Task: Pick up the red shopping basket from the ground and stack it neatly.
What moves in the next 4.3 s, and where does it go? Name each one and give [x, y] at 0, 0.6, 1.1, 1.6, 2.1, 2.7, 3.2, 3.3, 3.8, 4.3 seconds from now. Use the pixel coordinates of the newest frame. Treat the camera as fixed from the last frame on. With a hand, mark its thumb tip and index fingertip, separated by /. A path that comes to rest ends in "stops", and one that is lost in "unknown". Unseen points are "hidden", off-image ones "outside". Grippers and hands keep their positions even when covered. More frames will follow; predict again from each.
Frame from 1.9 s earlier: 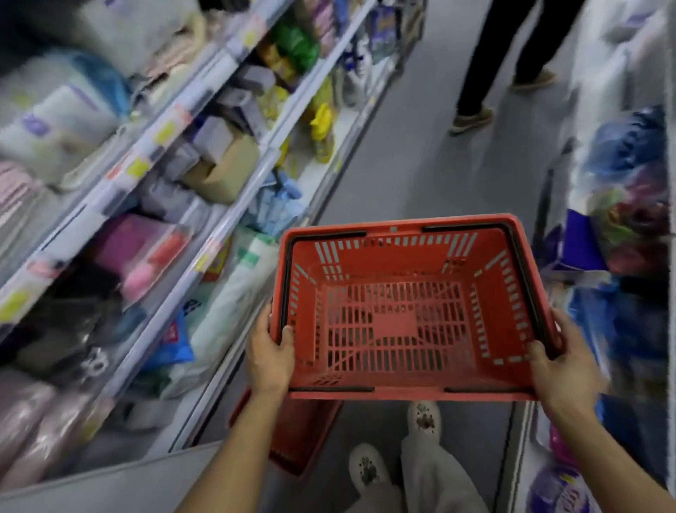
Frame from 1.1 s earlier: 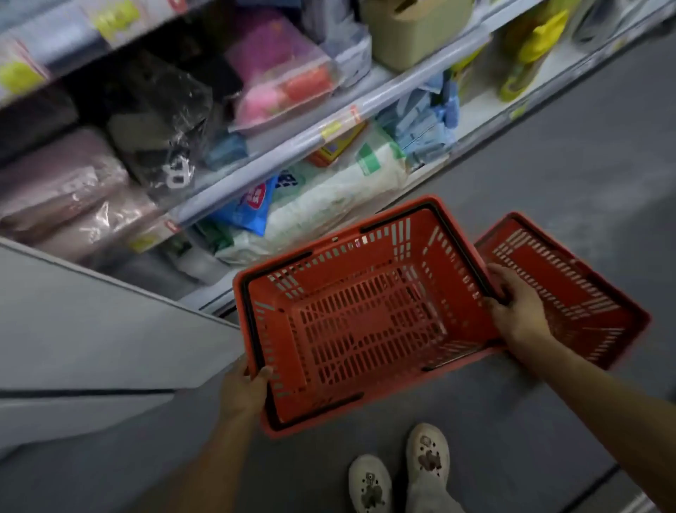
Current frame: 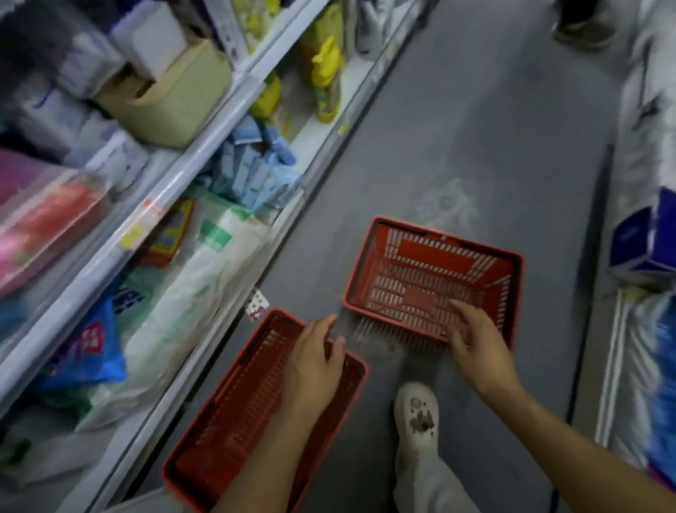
red shopping basket: [433, 283] [436, 282] [441, 280] [443, 295] [310, 384] [239, 449] [270, 430] [271, 428] [272, 425] [255, 451]
left hand: [339, 337]/[336, 315] [365, 274]/[357, 256] [366, 262]/[357, 246] [319, 279]/[309, 257] [152, 449]/[128, 422] outside outside/[194, 512] outside/[195, 511] [209, 510]/[183, 507] outside
right hand: [451, 331]/[450, 303] [514, 302]/[525, 286] [519, 293]/[534, 278] [575, 287]/[589, 261] [425, 303]/[425, 269] [293, 341]/[286, 316] [327, 366]/[316, 333] [325, 364]/[314, 333] [315, 349]/[301, 326] [312, 353]/[291, 327]

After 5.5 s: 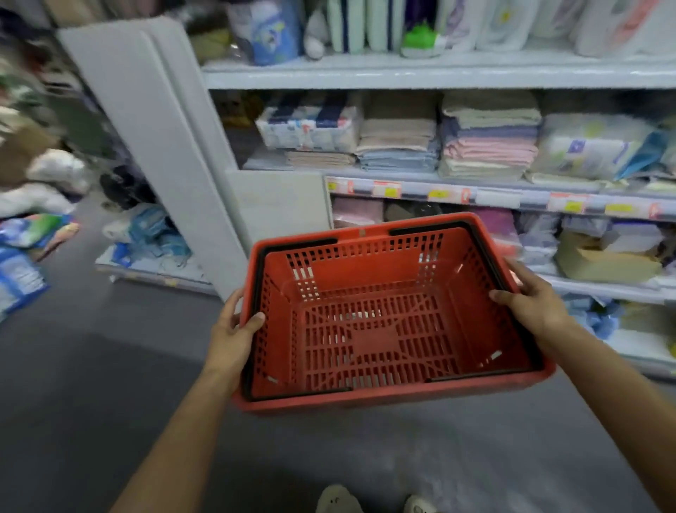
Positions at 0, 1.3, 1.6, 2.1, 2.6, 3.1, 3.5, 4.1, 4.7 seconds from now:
red shopping basket: [386, 312] outside outside outside outside outside outside hidden hidden
left hand: [260, 316]/[250, 288] outside outside outside unknown
right hand: [490, 292]/[494, 251] [18, 211]/outside outside outside outside outside outside outside unknown

